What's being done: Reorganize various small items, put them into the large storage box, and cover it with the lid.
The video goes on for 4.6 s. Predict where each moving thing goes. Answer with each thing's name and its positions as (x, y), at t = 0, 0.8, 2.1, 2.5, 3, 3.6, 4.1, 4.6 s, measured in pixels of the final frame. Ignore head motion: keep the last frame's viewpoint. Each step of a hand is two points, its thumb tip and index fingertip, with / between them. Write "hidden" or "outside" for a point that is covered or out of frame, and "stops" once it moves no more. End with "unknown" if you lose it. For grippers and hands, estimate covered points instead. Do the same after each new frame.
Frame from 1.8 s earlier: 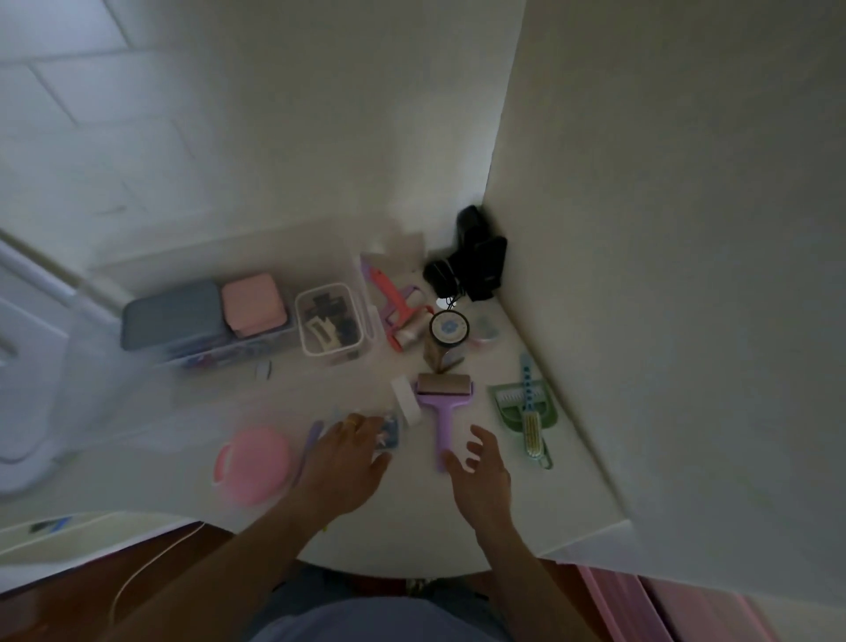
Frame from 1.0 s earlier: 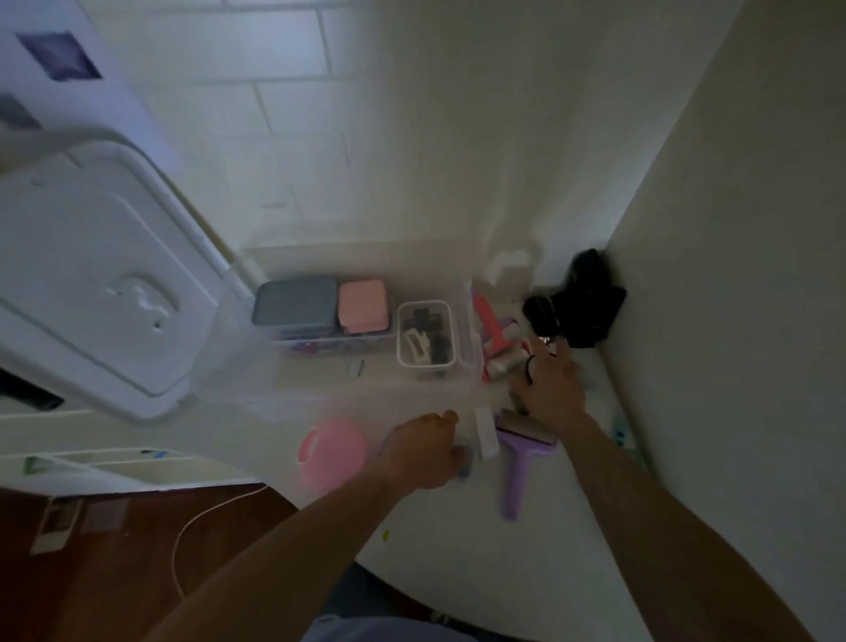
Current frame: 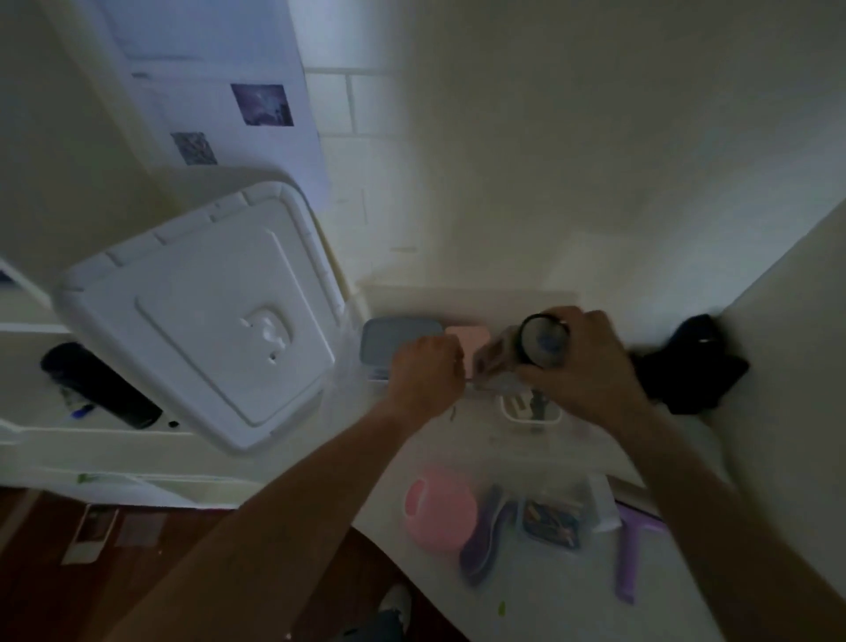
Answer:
glass jar with black-rimmed lid: (526, 347) (375, 391) stops
small clear box of colorful clips: (551, 523) (551, 523) (551, 523) (535, 518) (574, 511) (539, 363) (515, 352) (516, 348)
left hand: (454, 360)/(453, 365) (348, 390)/(356, 391) (523, 500)/(520, 493) (532, 533)/(545, 489) (559, 518)/(560, 461) (522, 362)/(521, 349) (469, 379)/(472, 374) (470, 373)/(475, 372)
right hand: (517, 373)/(547, 324) (356, 399)/(405, 373) (587, 540)/(597, 530) (564, 566)/(559, 520) (611, 580)/(597, 499) (550, 399)/(547, 349) (530, 372)/(527, 368) (527, 379)/(525, 354)

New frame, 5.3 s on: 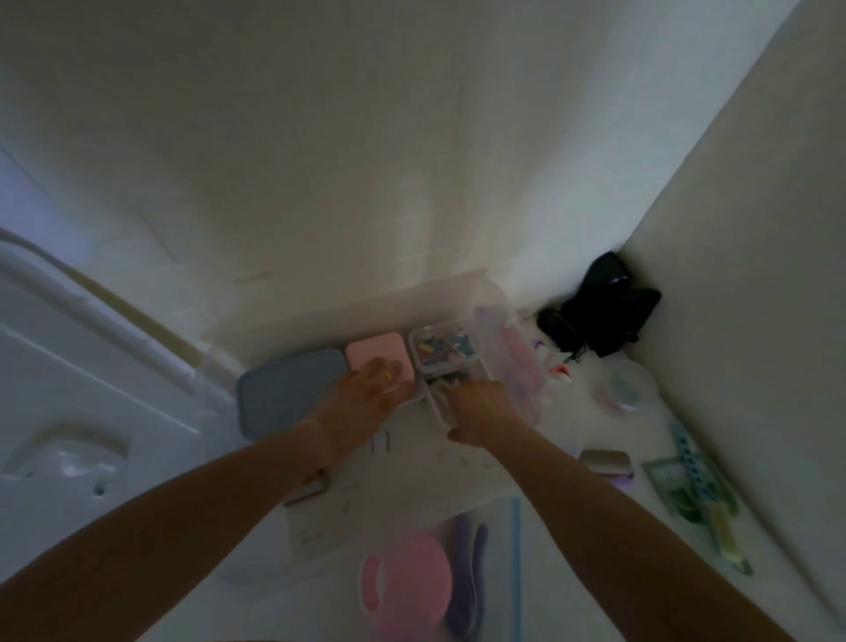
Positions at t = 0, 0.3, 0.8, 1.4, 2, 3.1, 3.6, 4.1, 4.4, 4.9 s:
small round clear container: (624, 388) (624, 388) (624, 388) (564, 385) (478, 382) (480, 391) stops
purple lint roller with brown roll: (608, 470) (608, 470) (608, 470) (608, 470) (608, 470) (608, 470) (610, 502) (637, 510) (636, 511) (668, 510)
clear zip bag of purple utensils with blue seal: (476, 573) (476, 573) (476, 573) (476, 573) (476, 573) (476, 573) (476, 573) (486, 570) (500, 558) (559, 565)
left hand: (372, 408)/(395, 392) (473, 424)/(469, 380) (606, 538)/(582, 474) (593, 415)/(569, 364) (452, 416)/(438, 382) (519, 512)/(534, 511) (468, 594)/(504, 560) (475, 582)/(491, 548) (479, 586)/(505, 532) (546, 562)/(538, 549)
right hand: (456, 424)/(447, 390) (490, 421)/(497, 401) (645, 518)/(649, 491) (599, 435)/(607, 385) (477, 415)/(496, 366) (601, 540)/(623, 515) (601, 568)/(623, 566) (623, 586)/(628, 581) (623, 576)/(624, 579) (628, 568)/(650, 597)

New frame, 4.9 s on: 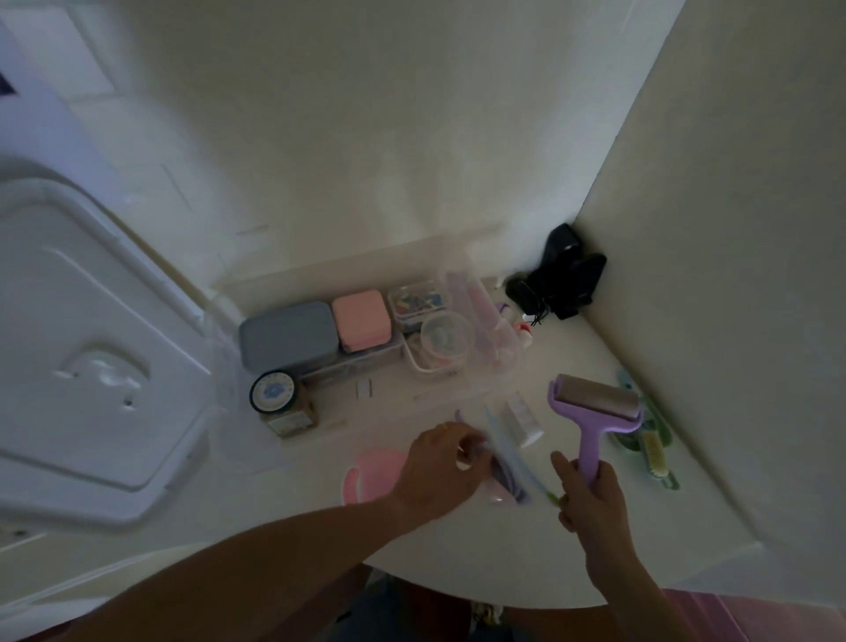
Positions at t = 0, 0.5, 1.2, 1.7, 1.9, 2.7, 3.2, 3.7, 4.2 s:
purple lint roller with brown roll: (594, 418) (546, 297) (402, 264) (360, 295) (362, 311) (338, 440) (319, 443) (365, 397) (364, 407)
clear zip bag of purple utensils with blue seal: (502, 461) (464, 381) (311, 336) (310, 338) (307, 339) (288, 331) stops
left hand: (487, 448)/(483, 443) (423, 365)/(431, 344) (303, 319)/(304, 285) (283, 342)/(292, 318) (268, 352)/(286, 312) (271, 384)/(286, 381) (265, 394)/(291, 379) (266, 394)/(292, 377) (268, 396)/(291, 385)
right hand: (553, 454)/(571, 476) (472, 380)/(498, 378) (332, 313)/(351, 319) (329, 343)/(345, 340) (350, 334)/(364, 350) (322, 414)/(336, 422) (305, 416)/(316, 411) (338, 381)/(368, 379) (336, 393)/(355, 381)

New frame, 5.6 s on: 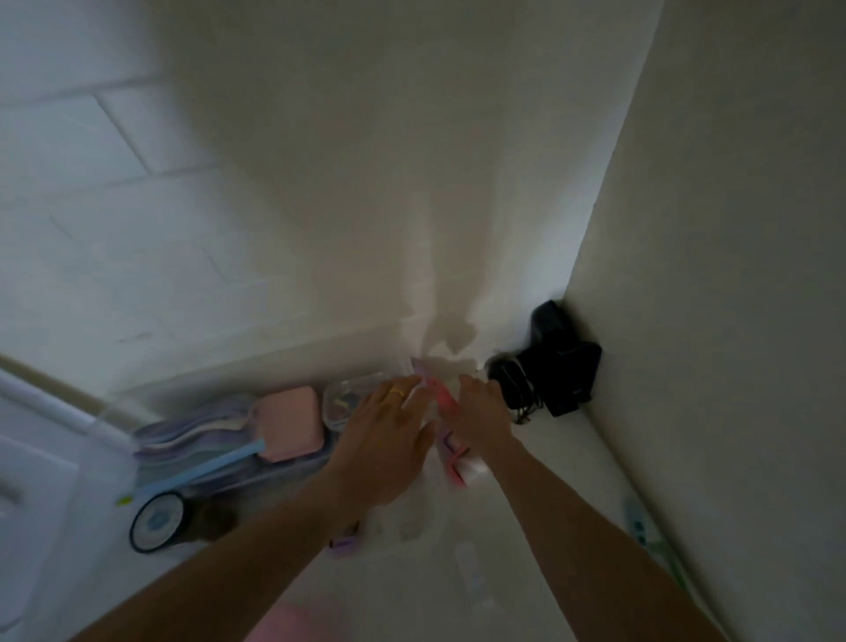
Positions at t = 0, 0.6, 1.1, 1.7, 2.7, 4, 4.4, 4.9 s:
red lint roller: (453, 430) (494, 398) (240, 452) (200, 523) (221, 546) (171, 563) stops
purple lint roller with white roll: hidden (475, 369) (251, 404) (195, 493) (140, 499) (264, 508) (287, 504) (284, 508)
left hand: (431, 424)/(429, 394) (399, 424)/(401, 380) (233, 455)/(239, 403) (192, 490)/(216, 443) (157, 473)/(148, 450) (175, 540)/(183, 527) (232, 498)/(263, 482) (220, 539)/(245, 514)
right hand: (442, 402)/(456, 386) (476, 353)/(496, 362) (259, 386)/(302, 386) (207, 492)/(217, 469) (244, 526)/(290, 526) (290, 520)/(296, 519) (314, 502)/(336, 479) (289, 508)/(327, 459)

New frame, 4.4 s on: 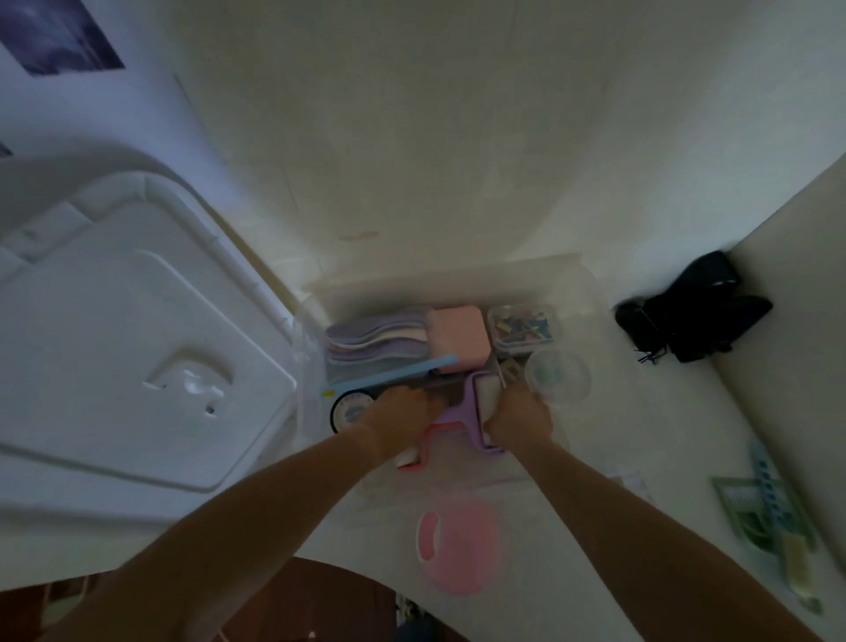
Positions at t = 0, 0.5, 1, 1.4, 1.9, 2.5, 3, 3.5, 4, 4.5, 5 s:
purple lint roller with white roll: (468, 413) (466, 416) (471, 418) (472, 417) (470, 417) (471, 422) (474, 428) (482, 430) stops
round pink container: (459, 545) (459, 545) (459, 545) (459, 545) (459, 545) (459, 545) (459, 545) (459, 545) (467, 541) (512, 563) (589, 391)
left hand: (425, 402)/(444, 391) (408, 436)/(426, 417) (403, 458)/(406, 432) (403, 454)/(407, 434) (410, 419)/(411, 417) (399, 469)/(401, 438) (423, 440)/(409, 419) (452, 498)/(429, 469) (454, 542)/(435, 534) (495, 545)/(480, 528) (530, 393)/(547, 395)
right hand: (498, 413)/(510, 396) (480, 417)/(508, 377) (487, 419)/(515, 372) (498, 420)/(514, 378) (485, 415)/(502, 386) (501, 418)/(510, 383) (500, 421)/(515, 383) (547, 533)/(559, 517) (463, 535)/(488, 497) (519, 583)/(538, 535) (619, 401)/(620, 374)

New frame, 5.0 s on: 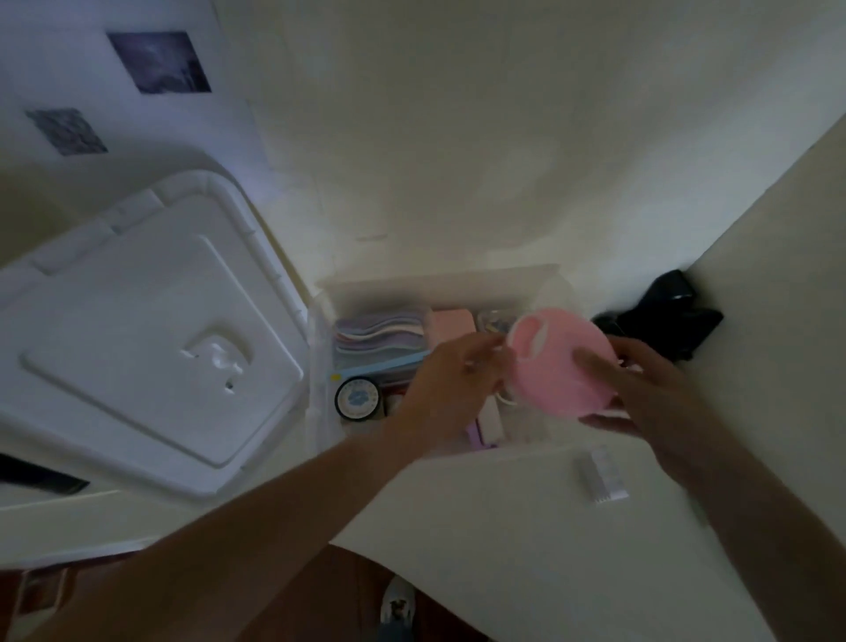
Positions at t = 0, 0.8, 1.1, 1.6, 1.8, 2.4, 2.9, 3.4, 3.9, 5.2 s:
round pink container: (560, 361) (558, 296) (526, 309) (527, 312) (537, 313) stops
small green dustpan set: (723, 504) (723, 504) (723, 504) (723, 504) (723, 504) (723, 504) (723, 504) (723, 504) (721, 500) (492, 347)
blue-handled sponge brush: (737, 497) (737, 497) (737, 497) (737, 497) (737, 497) (737, 497) (737, 497) (737, 497) (739, 493) (538, 300)
small white rectangular case: (601, 475) (601, 475) (601, 475) (601, 475) (601, 475) (601, 475) (601, 475) (660, 495) hidden (668, 488)
left hand: (511, 353)/(524, 354) (526, 291)/(524, 291) (507, 317)/(495, 322) (506, 324)/(500, 309) (509, 323)/(503, 297) (523, 416)/(538, 394) (530, 395)/(540, 380) (709, 459)/(728, 437) (717, 498)/(705, 476) (487, 313)/(503, 302)
right hand: (581, 359)/(585, 346) (544, 305)/(590, 274) (516, 337)/(553, 290) (520, 337)/(554, 294) (553, 333)/(579, 291) (635, 406)/(644, 383) (621, 447)/(636, 429) (658, 501)/(671, 492) (729, 517)/(768, 515) (530, 321)/(539, 317)

